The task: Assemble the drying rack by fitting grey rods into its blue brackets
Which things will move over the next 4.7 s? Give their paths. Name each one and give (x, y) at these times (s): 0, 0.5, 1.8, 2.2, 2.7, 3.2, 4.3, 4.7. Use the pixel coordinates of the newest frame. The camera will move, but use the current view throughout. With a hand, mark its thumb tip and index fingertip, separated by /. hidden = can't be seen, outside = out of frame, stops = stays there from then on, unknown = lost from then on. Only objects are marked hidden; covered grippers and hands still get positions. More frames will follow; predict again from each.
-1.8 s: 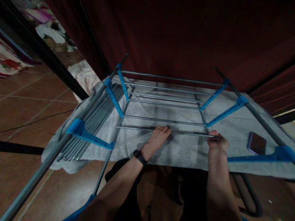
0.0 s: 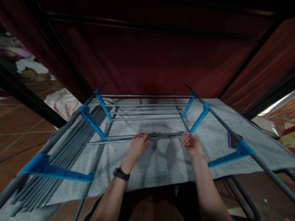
grey metal rod: (141, 139) (139, 140) (143, 141) (144, 142) (146, 141) (151, 141) (153, 140) (155, 140)
left hand: (148, 140)/(148, 139) (148, 139)/(147, 140) (148, 143)/(149, 141) (149, 143)/(148, 143) (150, 144)/(150, 141) (147, 144)/(147, 142) (146, 143)/(148, 141) (141, 143)/(143, 142)
right hand: (188, 136)/(189, 133) (186, 134)/(186, 132) (188, 134)/(189, 133) (190, 135)/(191, 134) (179, 136)/(180, 135) (182, 137)/(183, 135) (172, 139)/(173, 137) (182, 137)/(183, 135)

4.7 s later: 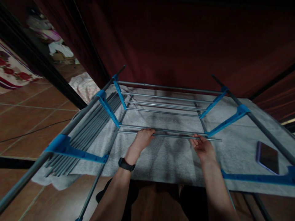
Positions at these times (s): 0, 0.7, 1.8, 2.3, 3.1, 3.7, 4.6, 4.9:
grey metal rod: (168, 136) (165, 135) (167, 138) (167, 140) (162, 140) (161, 138) (163, 136) (164, 134)
left hand: (153, 137)/(154, 136) (144, 134)/(147, 133) (127, 133)/(123, 130) (122, 130)/(119, 126) (127, 132)/(124, 130) (141, 133)/(140, 131) (157, 136)/(155, 134) (161, 135)/(160, 133)
right hand: (198, 138)/(199, 136) (209, 138)/(217, 139) (217, 144)/(226, 147) (218, 149)/(225, 150) (211, 148)/(219, 146) (210, 145)/(215, 142) (214, 146)/(219, 145) (213, 146)/(219, 146)

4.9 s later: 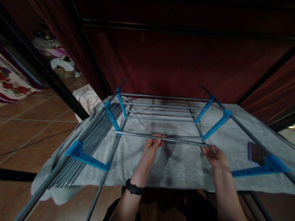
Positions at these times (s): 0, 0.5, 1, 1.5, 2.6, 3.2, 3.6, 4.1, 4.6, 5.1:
grey metal rod: (164, 139) (156, 131) (152, 102) (172, 114) (151, 142) (152, 145) (154, 146) (157, 148) (159, 149) (160, 150)
left hand: (161, 139)/(160, 137) (164, 134)/(165, 130) (162, 133)/(164, 127) (156, 134)/(158, 127) (141, 145)/(147, 142) (143, 147)/(149, 144) (145, 150)/(149, 146) (149, 151)/(150, 150) (151, 152)/(152, 148) (154, 154)/(155, 153)
right hand: (210, 148)/(214, 147) (197, 147)/(200, 146) (165, 154)/(164, 152) (165, 151)/(163, 149) (191, 146)/(193, 143) (201, 144)/(202, 143) (204, 145)/(205, 143) (206, 147)/(210, 146) (206, 150)/(212, 148) (209, 151)/(214, 149)

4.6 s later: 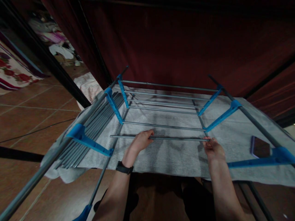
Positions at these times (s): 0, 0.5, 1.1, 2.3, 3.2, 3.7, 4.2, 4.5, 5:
grey metal rod: (160, 138) (161, 140) (165, 142) (158, 141) (160, 139) (160, 138) (169, 139) (174, 140) (176, 141)
left hand: (152, 141)/(154, 137) (155, 143)/(156, 142) (154, 144)/(156, 143) (149, 143)/(151, 143) (152, 141)/(154, 139) (151, 140)/(154, 138) (155, 141)/(157, 140) (158, 141)/(163, 140) (164, 144)/(169, 142)
right hand: (208, 142)/(213, 140) (211, 142)/(215, 141) (215, 147)/(217, 143) (208, 141)/(213, 145) (210, 143)/(214, 142) (214, 143)/(215, 142) (201, 141)/(202, 140) (194, 141)/(197, 140) (199, 142)/(202, 140)

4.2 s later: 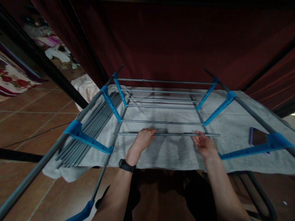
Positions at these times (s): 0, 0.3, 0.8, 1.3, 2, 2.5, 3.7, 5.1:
grey metal rod: (168, 134) (172, 135) (174, 136) (175, 137) (174, 137) (165, 136) (160, 133) (158, 133)
left hand: (154, 137)/(155, 135) (157, 137)/(162, 136) (163, 139)/(168, 137) (166, 140)/(173, 134) (165, 141)/(169, 139) (162, 138)/(163, 136) (160, 136)/(162, 134) (162, 136)/(165, 134)
right hand: (199, 134)/(200, 133) (192, 135)/(195, 134) (198, 136)/(200, 134) (202, 137)/(205, 135) (209, 139)/(209, 135) (213, 140)/(219, 137) (212, 134)/(214, 132) (183, 132)/(185, 132)

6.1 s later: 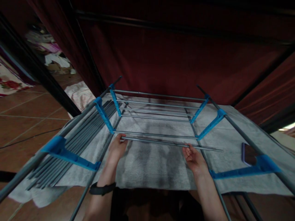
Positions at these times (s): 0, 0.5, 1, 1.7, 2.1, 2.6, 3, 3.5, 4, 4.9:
grey metal rod: (170, 144) (164, 143) (159, 144) (159, 144) (158, 144) (159, 145) (161, 144) (163, 145) (163, 144) (158, 142)
left hand: (127, 140)/(126, 137) (128, 137)/(129, 135) (144, 142)/(145, 141) (149, 143)/(148, 142) (149, 143)/(148, 142) (150, 144)/(148, 141) (150, 144)/(149, 141) (145, 143)/(144, 140) (134, 140)/(134, 140) (150, 140)/(149, 139)
right hand: (189, 146)/(191, 145) (183, 147)/(185, 145) (173, 146)/(174, 145) (173, 144)/(173, 145) (172, 144)/(173, 144) (174, 147)/(175, 146) (177, 147)/(178, 146) (181, 145)/(181, 145) (181, 144)/(181, 145) (179, 144)/(179, 144)

